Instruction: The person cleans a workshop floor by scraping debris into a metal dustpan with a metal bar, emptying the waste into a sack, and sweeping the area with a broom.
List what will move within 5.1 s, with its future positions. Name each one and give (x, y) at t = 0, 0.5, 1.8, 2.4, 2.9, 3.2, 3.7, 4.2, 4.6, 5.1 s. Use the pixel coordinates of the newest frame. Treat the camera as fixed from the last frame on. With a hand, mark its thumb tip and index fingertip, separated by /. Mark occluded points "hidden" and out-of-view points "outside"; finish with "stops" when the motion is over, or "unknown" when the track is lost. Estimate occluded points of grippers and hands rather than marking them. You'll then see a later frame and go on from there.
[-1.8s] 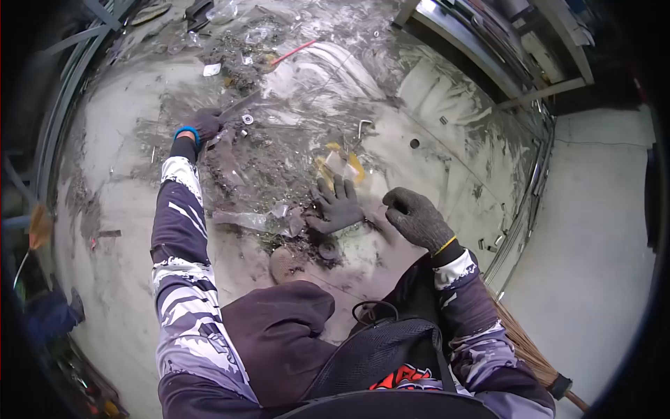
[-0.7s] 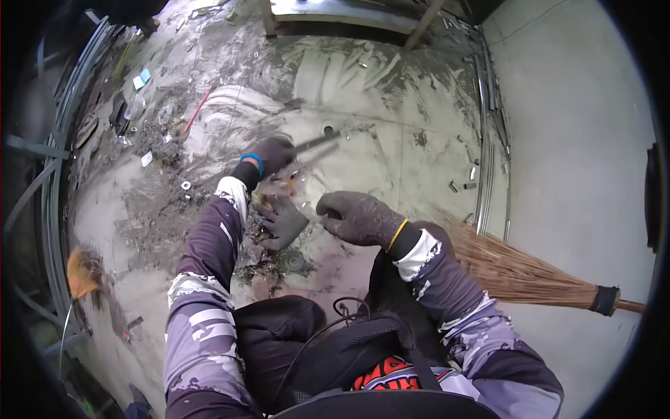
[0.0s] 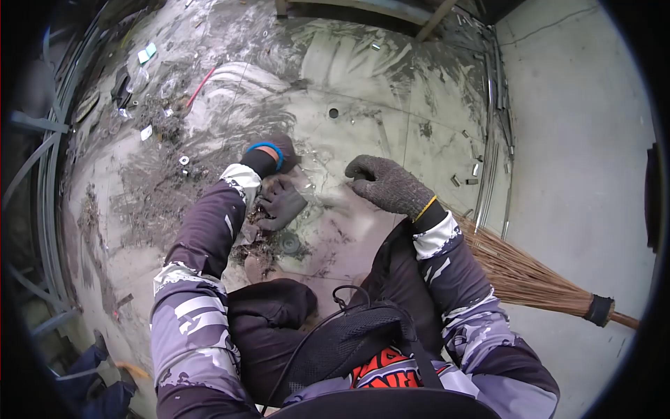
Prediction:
long flat metal bar: (308, 157) (332, 201) (255, 194) (215, 213) (138, 209) (145, 177) (141, 154) (173, 159) (176, 168) (173, 141)
left hand: (292, 165)/(285, 158) (312, 185)/(318, 181) (228, 209)/(234, 201) (199, 232)/(202, 224) (138, 228)/(138, 225) (143, 193)/(143, 194) (139, 175)/(141, 171) (160, 179)/(165, 171) (159, 185)/(164, 179) (163, 159)/(165, 157)
right hand: (359, 185)/(355, 173) (421, 139)/(416, 133) (335, 174)/(339, 168) (328, 140)/(323, 130) (270, 263)/(260, 253) (283, 238)/(279, 226) (305, 213)/(306, 202) (304, 216)/(303, 205) (305, 216)/(304, 204) (236, 162)/(243, 161)

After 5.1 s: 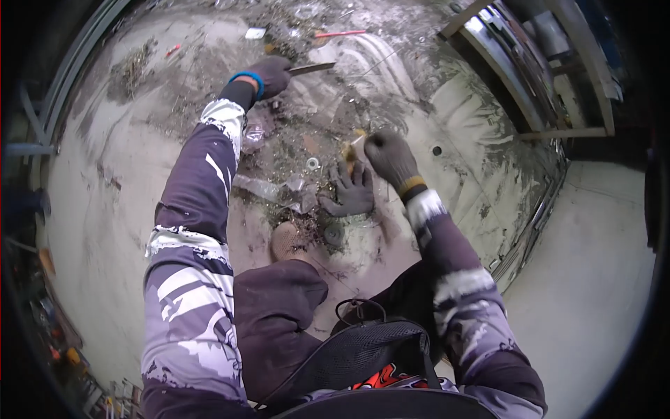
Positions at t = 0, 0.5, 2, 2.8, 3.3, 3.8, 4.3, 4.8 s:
long flat metal bar: (311, 68) (222, 120) (234, 127) (218, 139) (222, 132) (231, 110) hidden hidden
left hand: (288, 76)/(286, 75) (202, 136)/(203, 134) (212, 139)/(216, 135) (198, 153)/(201, 146) (201, 147)/(202, 142) (210, 124)/(212, 121) (278, 65)/(275, 55) (248, 48)/(246, 42)
right hand: (371, 142)/(371, 144) (319, 119)/(325, 112) (432, 174)/(431, 174) (328, 136)/(334, 123) (372, 143)/(368, 140) (439, 214)/(439, 213) (464, 231)/(469, 217) (455, 223)/(456, 210)

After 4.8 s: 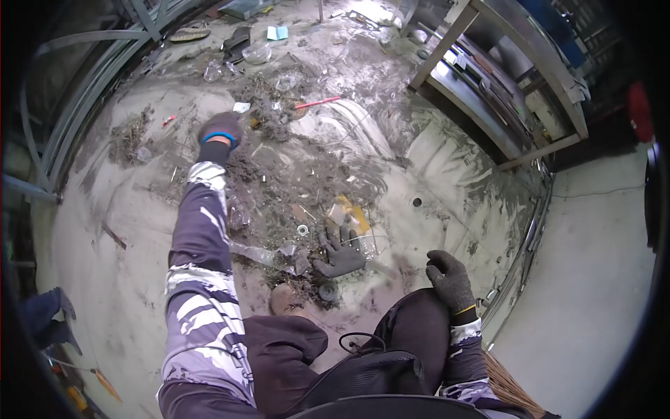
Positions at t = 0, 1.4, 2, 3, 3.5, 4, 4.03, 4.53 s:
long flat metal bar: hidden (268, 146) (334, 161) (329, 155) (337, 182) (244, 206) (244, 205) (228, 278)
short grey metal strip: hidden (283, 131) (314, 164) (329, 193) (339, 211) (467, 258) (466, 265) (488, 284)
left hand: (235, 130)/(233, 123) (256, 150)/(253, 146) (312, 176)/(304, 175) (312, 180)/(305, 178) (327, 225)/(330, 224) (235, 237)/(230, 248) (232, 238)/(227, 250) (203, 323)/(201, 336)
right hand: (432, 269)/(432, 257) (435, 271)/(436, 259) (442, 275)/(444, 264) (462, 292)/(463, 283) (341, 240)/(341, 233) (459, 277)/(456, 279) (455, 283)/(452, 284) (364, 205)/(363, 198)

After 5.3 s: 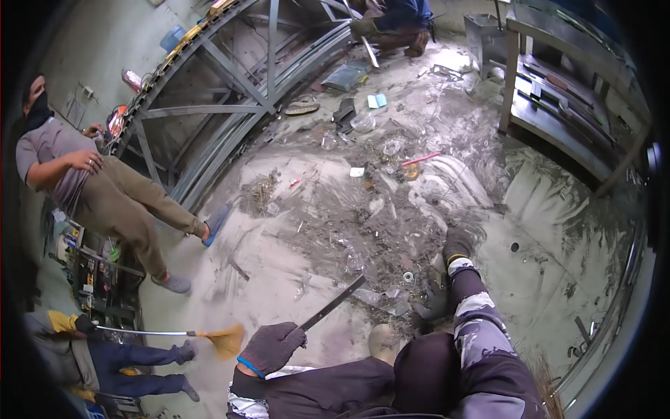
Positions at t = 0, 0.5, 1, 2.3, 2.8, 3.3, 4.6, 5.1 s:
long flat metal bar: (333, 303) (367, 294) (405, 273) (241, 284) (266, 281) (274, 286) (361, 283) outside
left hand: (302, 333)/(300, 343) (328, 328)/(324, 335) (362, 297)/(352, 311) (245, 322)/(255, 331) (260, 315)/(265, 324) (262, 324)/(268, 331) (342, 337)/(345, 332) outside
right hand: (454, 235)/(454, 232) (465, 263)/(461, 260) (508, 337)/(508, 337) (484, 341)/(495, 319) (485, 328)/(491, 315) (444, 309)/(456, 295) (488, 393)/(493, 387) unknown

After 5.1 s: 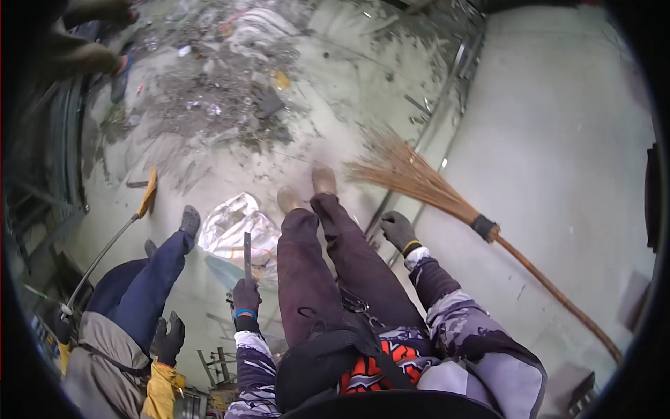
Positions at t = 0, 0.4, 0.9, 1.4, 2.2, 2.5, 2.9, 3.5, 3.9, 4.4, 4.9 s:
long flat metal bar: (247, 257) (263, 265) (251, 271) (263, 257) (268, 286) (262, 290) (256, 289) (232, 270) (239, 262) (262, 240) (275, 176)
brown stick broom with wooden handle: (484, 226) (484, 226) (482, 219) (484, 223) (455, 211) (396, 179) (425, 194) (461, 216) (484, 230) stops
sheet metal dustpan: (224, 272) (224, 272) (224, 272) (224, 272) (224, 272) (224, 272) (224, 272) (224, 272) (225, 310) (291, 217) (337, 148)
left hand: (252, 279)/(256, 285) (261, 287)/(264, 295) (247, 290)/(249, 297) (258, 279)/(258, 285) (283, 308)/(282, 306) (283, 309)/(285, 307) (267, 297)/(274, 300) (241, 280)/(244, 282) (236, 329)/(244, 328) (312, 252)/(306, 245) (279, 191)/(277, 192)
right hand: (384, 221)/(384, 217) (410, 256)/(409, 262) (514, 238)/(509, 244) (498, 258)/(507, 248) (419, 248)/(418, 240) (371, 228)/(370, 220) (305, 221)/(306, 215) (331, 221)/(334, 212) (296, 301)/(286, 291) (331, 237)/(336, 219) (365, 167)/(370, 159)

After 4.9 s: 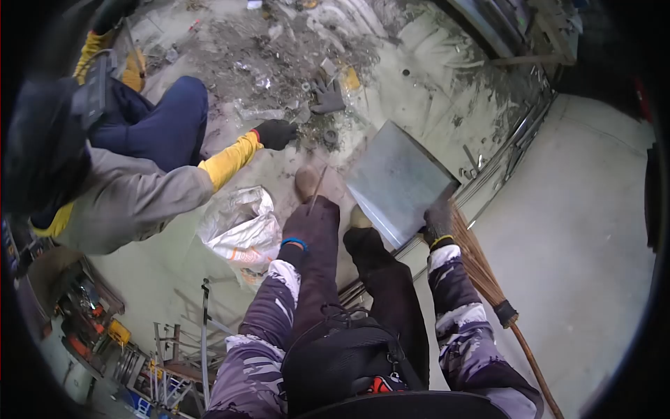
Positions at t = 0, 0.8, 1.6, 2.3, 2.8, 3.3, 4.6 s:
long flat metal bar: (317, 190) (323, 182) (297, 88) (283, 79) (324, 123) (270, 139) (328, 142)
sheet metal dustpan: (400, 183) (375, 173) (374, 155) (368, 145) (364, 136) (366, 135) (363, 144)
loose grey work glove: (328, 97) (328, 97) (328, 97) (328, 97) (348, 118) (354, 125) (354, 125)
clear plastic strip: (262, 113) (262, 113) hidden hidden (280, 106) (300, 114) (300, 114)
left hand: (317, 209)/(312, 209) (317, 208)/(316, 198) (294, 111)/(291, 100) (280, 96)/(277, 87) (318, 137)/(318, 125) (278, 154)/(277, 149) (311, 167)/(312, 152)
right hand: (421, 216)/(428, 208) (392, 195)/(399, 193) (399, 175)/(404, 173) (392, 166)/(392, 167) (382, 155)/(383, 151) (387, 143)/(389, 139) (381, 172)/(378, 163)

